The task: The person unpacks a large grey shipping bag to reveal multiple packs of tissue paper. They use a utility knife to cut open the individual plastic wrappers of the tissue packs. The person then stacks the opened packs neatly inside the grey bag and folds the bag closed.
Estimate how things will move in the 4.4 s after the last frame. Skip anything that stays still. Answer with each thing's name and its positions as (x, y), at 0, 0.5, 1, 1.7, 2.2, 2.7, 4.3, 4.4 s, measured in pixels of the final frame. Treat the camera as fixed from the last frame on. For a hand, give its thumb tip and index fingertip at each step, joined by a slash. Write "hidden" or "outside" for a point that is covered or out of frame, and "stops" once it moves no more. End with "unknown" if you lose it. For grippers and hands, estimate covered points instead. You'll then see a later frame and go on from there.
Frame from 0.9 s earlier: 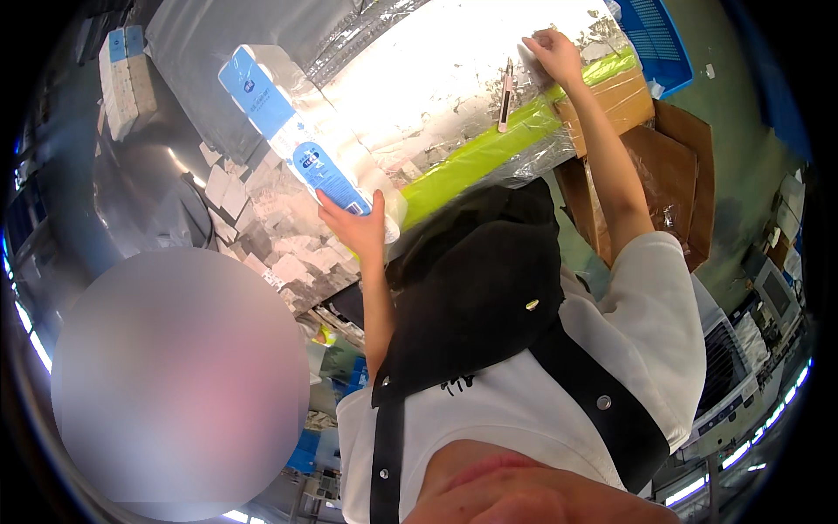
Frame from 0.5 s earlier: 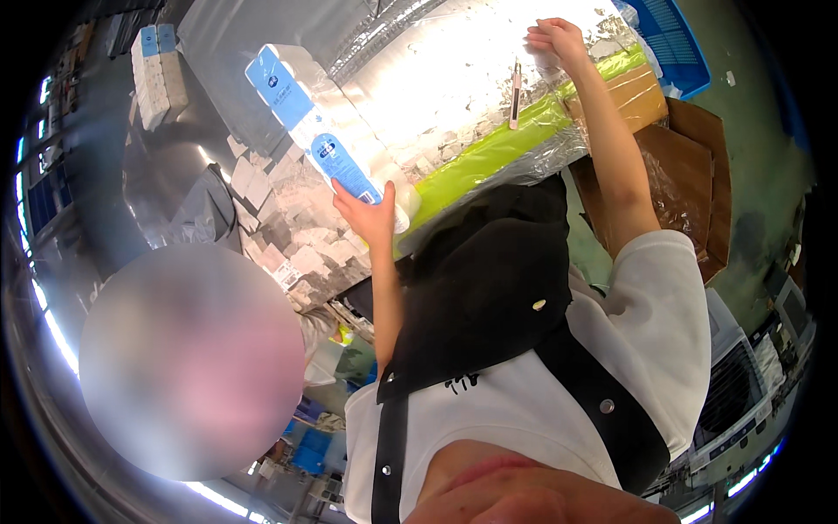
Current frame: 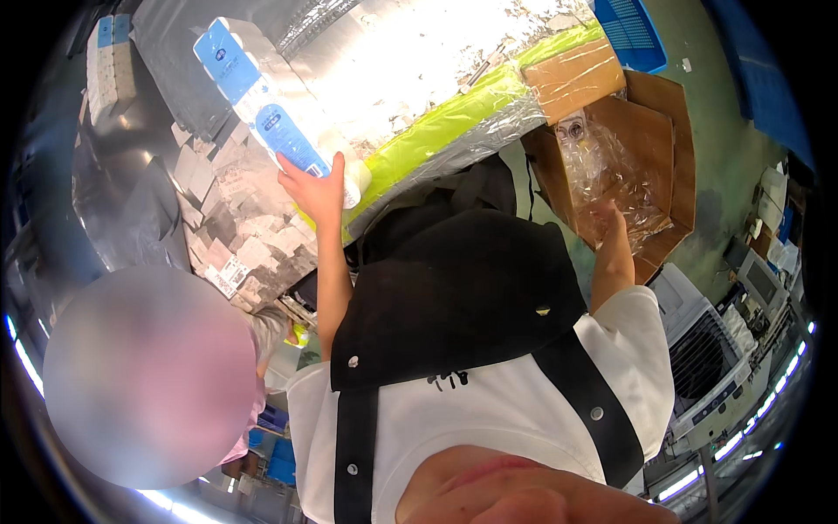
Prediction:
blue and white tissue pack: (275, 113) (275, 111) (262, 103) (251, 95) (183, 76) (301, 35) (270, 258) (270, 258)
clear plastic wrapper: (605, 190) (597, 158) (597, 158) (597, 158) hidden hidden hidden hidden
left hand: (342, 155)/(281, 155) (344, 153)/(282, 151) (345, 158)/(286, 156) (347, 167)/(290, 162) (346, 122)/(277, 123) (433, 91)/(411, 89) (363, 194)/(373, 194) (363, 196)/(372, 196)
right hand: (598, 197)/(600, 202) (607, 49)/(609, 46) (414, 72)/(418, 55) outside outside outside (357, 495)/(329, 498) (354, 494)/(325, 497)

